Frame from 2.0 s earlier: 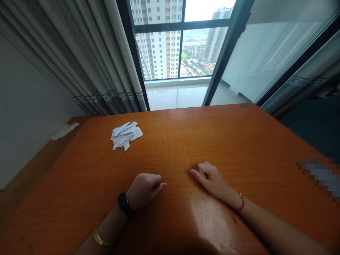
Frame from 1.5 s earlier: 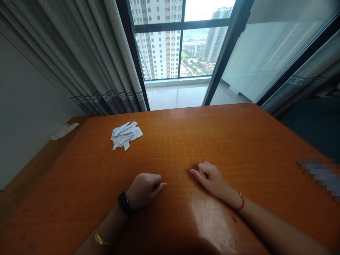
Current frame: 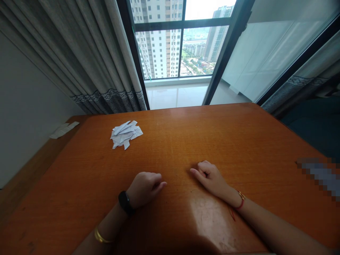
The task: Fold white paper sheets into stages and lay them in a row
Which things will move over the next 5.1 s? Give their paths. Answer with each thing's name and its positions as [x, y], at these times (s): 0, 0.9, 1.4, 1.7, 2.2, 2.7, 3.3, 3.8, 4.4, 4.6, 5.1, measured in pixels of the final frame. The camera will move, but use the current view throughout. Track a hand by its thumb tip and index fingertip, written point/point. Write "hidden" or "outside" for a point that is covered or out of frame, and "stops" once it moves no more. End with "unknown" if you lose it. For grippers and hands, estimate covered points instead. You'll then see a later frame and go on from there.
pile of folded white papers: [126, 134] [126, 134] [126, 134] [128, 132] [174, 152] [175, 156] [175, 162] stops
long boat-shaped folded papers: hidden hidden hidden hidden hidden [173, 142] [174, 136] [152, 153] [151, 156] [148, 154] [143, 153]
left hand: [164, 183]/[156, 188] [164, 183]/[155, 188] [153, 160]/[148, 158] [135, 135]/[129, 127] [176, 156]/[173, 144] [165, 156]/[162, 143] [165, 160]/[158, 142] [150, 155]/[149, 152] [148, 158]/[147, 149] [143, 154]/[144, 149] [139, 154]/[140, 148]
right hand: [193, 169]/[206, 178] [193, 170]/[206, 178] [193, 170]/[206, 178] [192, 169]/[206, 177] [186, 173]/[188, 171] [185, 159]/[180, 150] [179, 141]/[173, 139] [178, 147]/[176, 140] [188, 140]/[183, 134] [178, 156]/[175, 147] [187, 142]/[185, 142]

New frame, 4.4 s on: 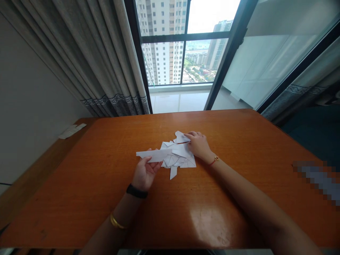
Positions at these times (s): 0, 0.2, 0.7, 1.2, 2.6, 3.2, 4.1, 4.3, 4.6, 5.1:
pile of folded white papers: [178, 157] [178, 157] [178, 157] [174, 155] [183, 147] [188, 148] [182, 141] [182, 140] [185, 145] [188, 142]
long boat-shaped folded papers: [155, 155] [152, 153] [147, 152] [147, 153] [134, 148] [153, 157] [142, 150] [142, 150] [143, 150] [150, 154]
triangular folded papers: [182, 137] [183, 129] stops
V-shaped folded paper: hidden hidden hidden hidden hidden hidden hidden [179, 158] [179, 166] [179, 166]
left hand: [152, 156]/[151, 148] [147, 153]/[148, 148] [143, 152]/[144, 147] [143, 153]/[145, 147] [131, 149]/[131, 143] [158, 161]/[157, 151] [139, 154]/[137, 143] [139, 154]/[138, 143] [140, 155]/[139, 144] [149, 157]/[147, 147]
right hand: [189, 141]/[184, 137] [179, 156]/[176, 147] [188, 143]/[186, 144] [180, 168]/[177, 156] [165, 163]/[161, 162] [152, 150]/[148, 151] [192, 141]/[187, 135] [191, 139]/[190, 133] [187, 141]/[185, 138] [182, 139]/[181, 136]

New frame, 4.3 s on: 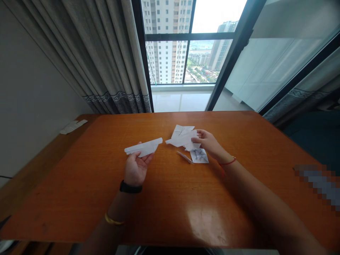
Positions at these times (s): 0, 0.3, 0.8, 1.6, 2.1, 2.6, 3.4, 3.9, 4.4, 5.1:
pile of folded white papers: [185, 140] [188, 144] [192, 144] stops
long boat-shaped folded papers: [144, 148] [146, 148] [153, 152] [163, 155] [163, 162] [173, 165] [217, 122] stops
triangular folded papers: [187, 128] [187, 128] [187, 128] [187, 128] [187, 128] [187, 128] [187, 128] [187, 128] [182, 144] [178, 160]
V-shaped folded paper: [184, 157] [184, 165] stops
left hand: [141, 152]/[140, 141] [143, 152]/[141, 141] [151, 155]/[149, 145] [163, 160]/[149, 141] [162, 162]/[160, 156] [169, 166]/[165, 170] [155, 183]/[155, 171] [153, 182]/[153, 168] [159, 175]/[161, 164] [179, 166]/[180, 167]
right hand: [193, 138]/[192, 133] [189, 141]/[187, 138] [184, 138]/[184, 135] [175, 160]/[170, 156] [171, 162]/[168, 160] [176, 163]/[175, 161] [218, 121]/[217, 121] unknown

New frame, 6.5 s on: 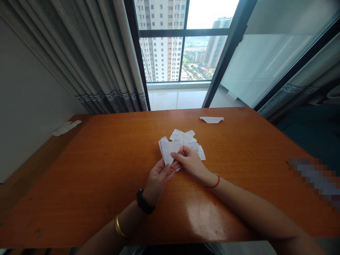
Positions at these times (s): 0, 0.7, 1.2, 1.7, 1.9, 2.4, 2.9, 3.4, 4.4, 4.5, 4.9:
triangular folded papers: [168, 150] [163, 149] [169, 153] [181, 162] [184, 163] [178, 167] [176, 160] [177, 155] [172, 155] [172, 159] [171, 160]
left hand: [172, 164]/[172, 156] [166, 160]/[167, 154] [172, 164]/[173, 158] [180, 174]/[183, 165] [182, 178]/[186, 167] [179, 175]/[183, 169] [173, 169]/[172, 168] [179, 173]/[176, 184] [173, 169]/[177, 173] [168, 168]/[180, 173] [164, 169]/[184, 172]
right hand: [170, 153]/[178, 155] [191, 134]/[194, 132] [203, 120]/[204, 118] [182, 148]/[180, 147] [184, 149]/[181, 148] [175, 156]/[174, 148] [175, 155]/[176, 150] [169, 159]/[163, 167] [176, 147]/[178, 152] [174, 150]/[178, 155] [173, 153]/[179, 157]

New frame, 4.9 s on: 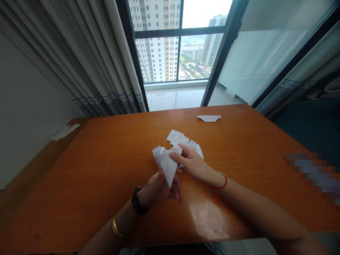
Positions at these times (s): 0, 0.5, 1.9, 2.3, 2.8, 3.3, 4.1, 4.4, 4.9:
triangular folded papers: [167, 161] [172, 158] [215, 129] stops
V-shaped folded paper: [178, 164] [178, 164] [178, 164] [178, 164] [178, 164] [178, 164] [167, 161] [170, 160] [165, 158]
V-shaped folded paper: hidden hidden [182, 150] [182, 152] [182, 155] [166, 163] [168, 153] [162, 157] [166, 162]
left hand: [161, 170]/[181, 172] [172, 170]/[170, 176] [171, 168]/[172, 163] [173, 168]/[173, 166] [173, 168]/[173, 165] [167, 163]/[165, 168] [167, 163]/[165, 161] [165, 161]/[167, 161] [167, 162]/[165, 161]
right hand: [170, 154]/[176, 158] [174, 154]/[178, 154] [216, 124]/[217, 125] [183, 146]/[188, 142] [183, 152]/[186, 149] [176, 156]/[175, 154] [169, 161]/[174, 162] [169, 161]/[174, 162] [188, 143]/[193, 142]

